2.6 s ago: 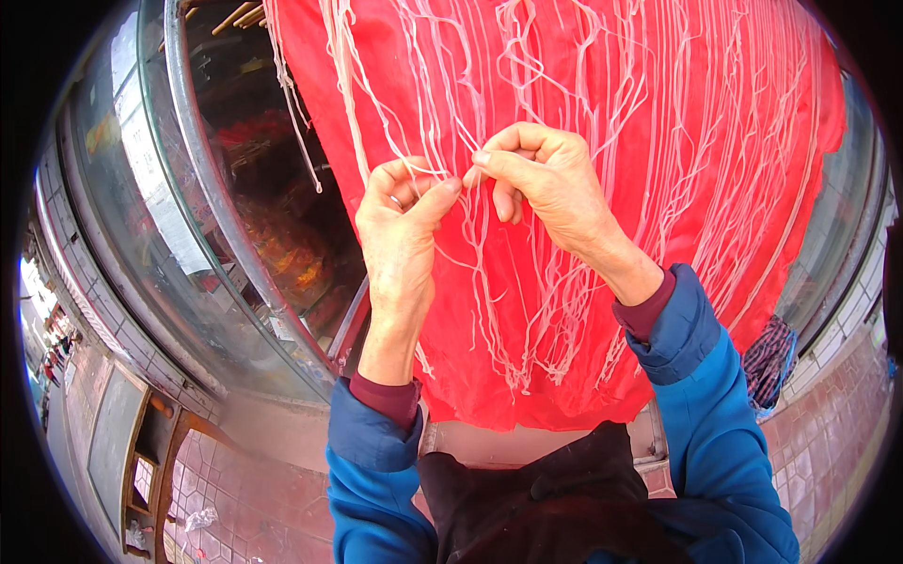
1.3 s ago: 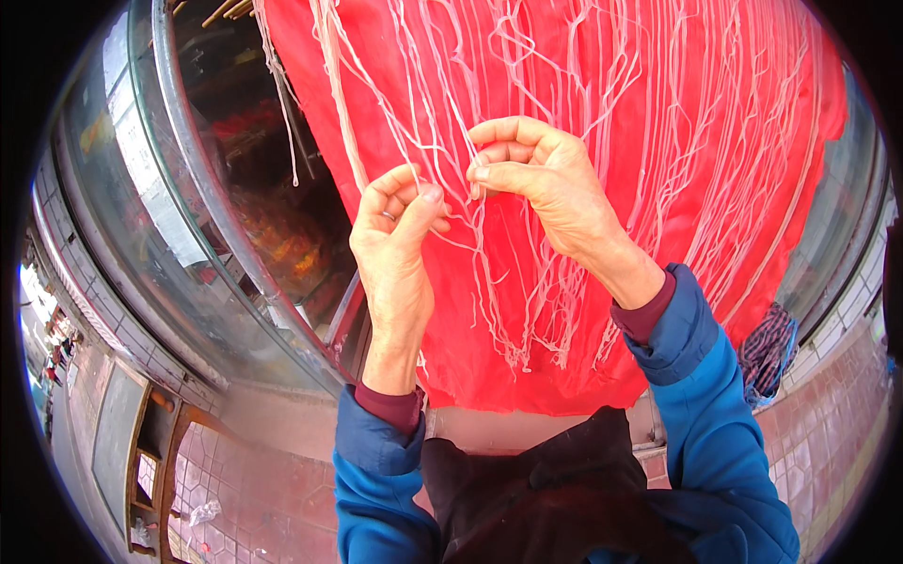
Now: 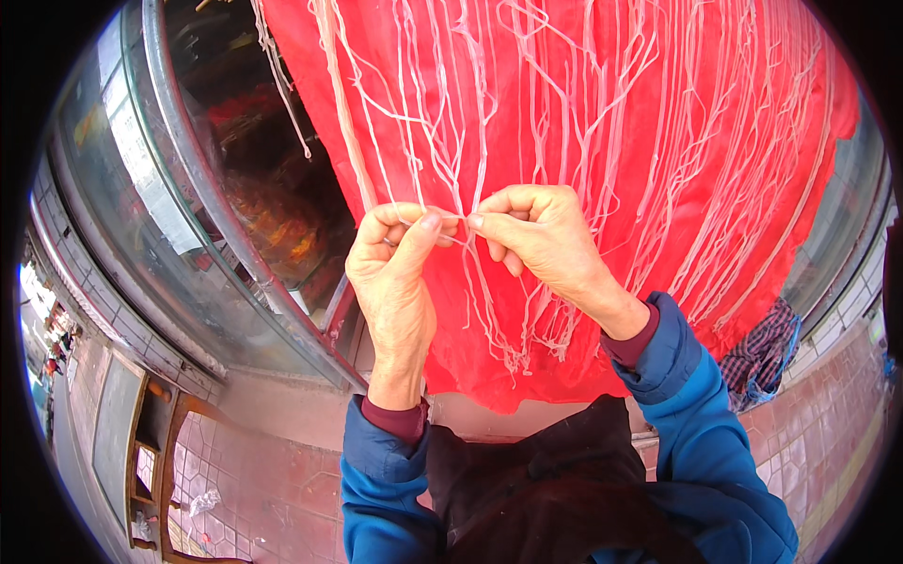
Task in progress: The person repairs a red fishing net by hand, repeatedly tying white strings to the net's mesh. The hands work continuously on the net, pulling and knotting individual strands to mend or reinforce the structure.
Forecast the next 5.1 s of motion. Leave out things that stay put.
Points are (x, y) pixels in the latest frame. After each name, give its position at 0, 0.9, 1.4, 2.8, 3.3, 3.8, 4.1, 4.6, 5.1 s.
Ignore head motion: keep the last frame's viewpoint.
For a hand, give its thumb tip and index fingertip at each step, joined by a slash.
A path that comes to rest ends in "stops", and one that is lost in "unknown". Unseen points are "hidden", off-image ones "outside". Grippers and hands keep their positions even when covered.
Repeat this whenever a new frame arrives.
tangled bunch of white strings: (464, 219) (473, 234) (474, 236) (498, 244) (497, 240) (509, 258) (503, 251) (507, 253) (495, 254)
left hand: (430, 217)/(423, 212) (447, 232)/(430, 218) (462, 235)/(461, 237) (460, 249)/(453, 250) (481, 226)/(484, 234) (439, 224)/(448, 230) (464, 240)/(463, 237) (500, 260)/(501, 260) (492, 264)/(493, 264)
right hand: (475, 215)/(471, 226) (500, 217)/(490, 224) (506, 214)/(496, 224) (534, 205)/(519, 210) (511, 233)/(504, 219) (552, 221)/(547, 203) (532, 236)/(524, 214) (526, 252)/(519, 232) (534, 254)/(526, 236)

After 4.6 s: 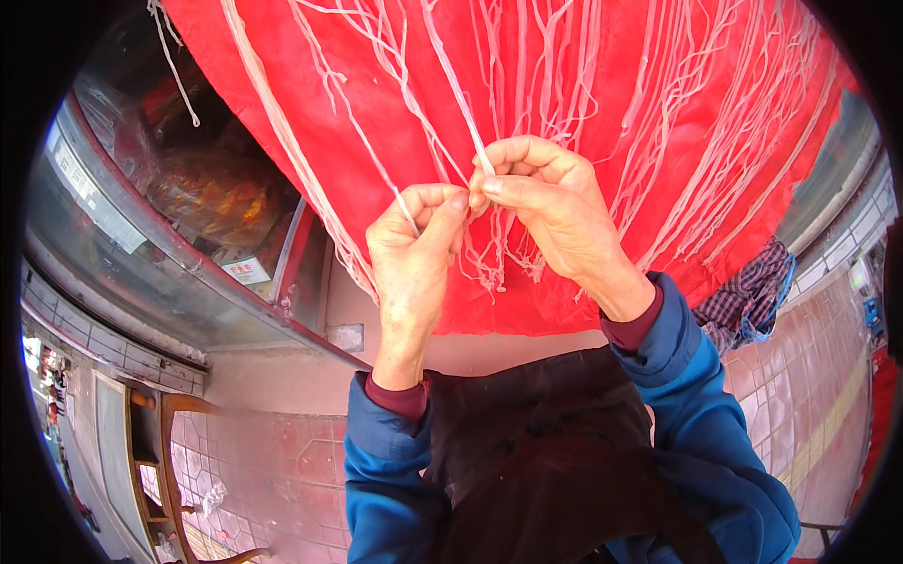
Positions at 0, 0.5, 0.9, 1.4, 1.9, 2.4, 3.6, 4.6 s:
tangled bunch of white strings: (467, 183) (450, 186) (458, 205) (460, 216) (473, 222) (480, 203) (478, 185) (471, 214)
left hand: (459, 193)/(460, 193) (449, 199)/(450, 198) (381, 215)/(390, 214) (441, 265)/(431, 259) (404, 297)/(400, 296) (348, 313)/(343, 305) (387, 351)/(389, 341) (493, 254)/(492, 248)
right hand: (490, 180)/(480, 156) (501, 182)/(489, 161) (534, 172)/(516, 151) (496, 213)/(486, 198) (524, 179)/(511, 180) (543, 160)/(528, 161) (533, 161)/(520, 159) (551, 205)/(535, 202)

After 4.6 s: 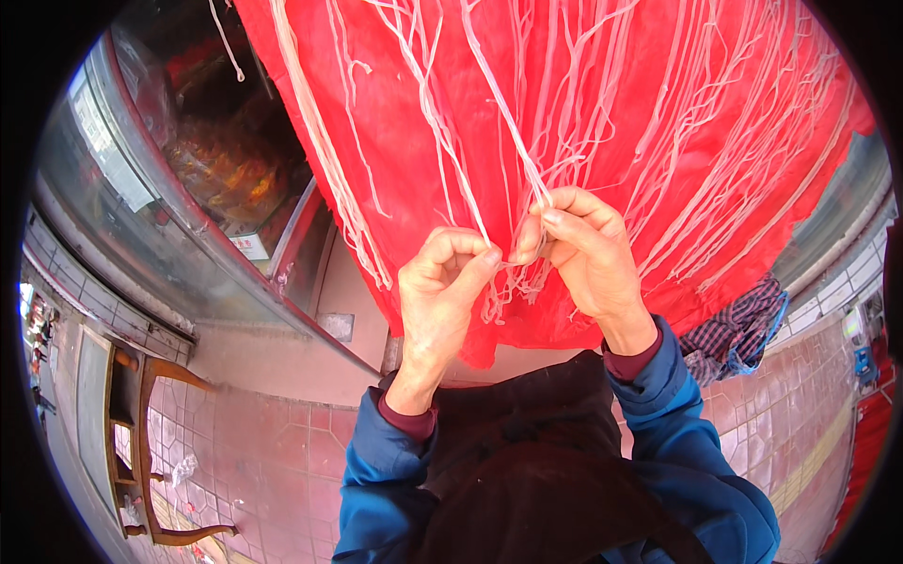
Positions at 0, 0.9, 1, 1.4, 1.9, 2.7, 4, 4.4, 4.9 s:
tangled bunch of white strings: (474, 211) (453, 232) (452, 235) (459, 239) (466, 280) (462, 251) (468, 269) (463, 265) (467, 273)
left hand: (490, 253)/(489, 247) (442, 270)/(441, 264) (450, 275)/(441, 263) (445, 280)/(441, 265) (420, 286)/(419, 271) (440, 294)/(441, 284) (446, 326)/(445, 314) (473, 318)/(469, 306) (474, 315)/(476, 308)
right hand: (552, 211)/(537, 206) (508, 257)/(506, 251) (497, 270)/(495, 265) (521, 267)/(513, 268) (578, 256)/(572, 257) (534, 273)/(527, 275) (528, 275)/(522, 269) (523, 291)/(517, 280) (495, 307)/(494, 301)

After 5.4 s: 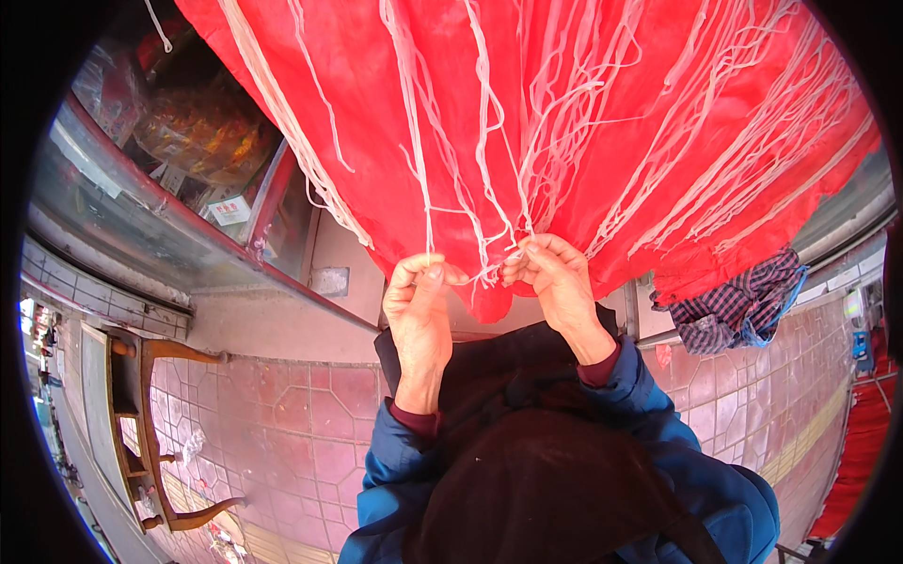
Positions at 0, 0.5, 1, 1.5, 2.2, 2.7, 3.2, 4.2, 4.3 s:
tangled bunch of white strings: (473, 226) (461, 225) (443, 220) (423, 219) (400, 211) (414, 171) (419, 198) (436, 193) (437, 193)
left hand: (435, 269)/(438, 259) (384, 279)/(386, 268) (368, 310)/(371, 301) (421, 334)/(429, 324) (337, 354)/(347, 342) (437, 347)/(423, 315) (444, 290)/(440, 271) (422, 278)/(427, 269) (425, 277)/(430, 268)
right hand: (534, 244)/(524, 245) (557, 240)/(548, 241) (551, 245)/(543, 236) (470, 306)/(459, 300) (504, 288)/(496, 286) (449, 278)/(431, 243) (462, 282)/(427, 267) (478, 262)/(478, 259) (472, 267)/(475, 268)

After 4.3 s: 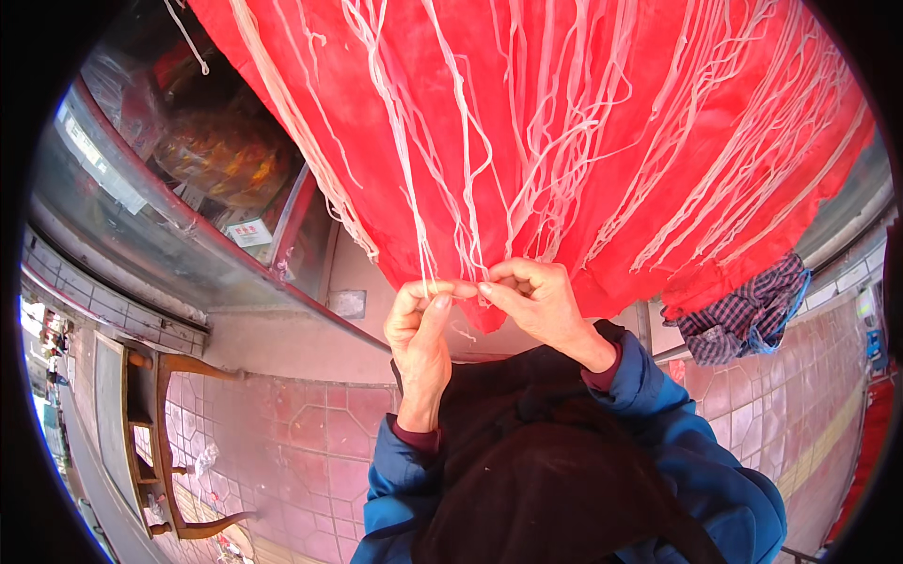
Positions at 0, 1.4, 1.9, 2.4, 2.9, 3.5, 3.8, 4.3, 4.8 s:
tangled bunch of white strings: (451, 219) (466, 239) (463, 248) (463, 254) (469, 252) (457, 251) (456, 246) (459, 233) (443, 232)
left hand: (442, 296)/(446, 288) (489, 298)/(470, 277) (470, 290)/(455, 274) (449, 292)/(434, 275) (496, 294)/(479, 288) (458, 278)/(454, 276) (452, 284)/(447, 282) (448, 327)/(441, 321) (434, 333)/(421, 320)
right hand: (485, 287)/(488, 288) (525, 293)/(512, 293) (537, 280)/(524, 283) (569, 264)/(561, 274) (531, 291)/(523, 297) (568, 326)/(562, 344) (626, 335)/(612, 357) (577, 355)/(574, 358) (510, 398)/(508, 403)

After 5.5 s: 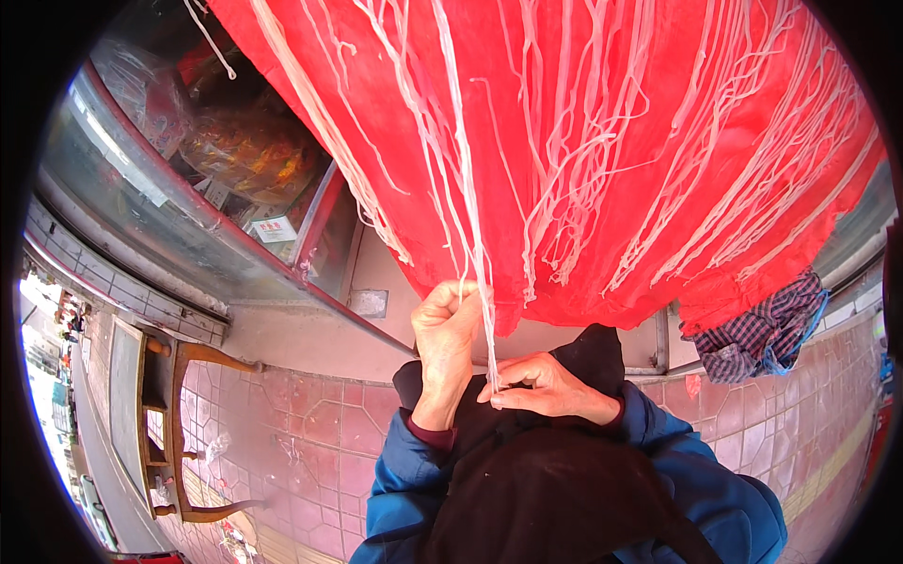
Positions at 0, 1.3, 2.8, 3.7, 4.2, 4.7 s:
tangled bunch of white strings: (470, 240) (413, 151) (393, 134) (363, 122) (396, 114) (392, 88)
left hand: (484, 291)/(481, 288) (335, 440)/(351, 430) (378, 197)/(384, 200) (326, 204)/(329, 200) (382, 144)/(374, 121) (407, 115)/(401, 123)
right hand: (496, 401)/(485, 400) (619, 325)/(603, 330) (415, 297)/(390, 264) (421, 220)/(403, 218) (455, 157)/(430, 129) (466, 135)/(436, 114)

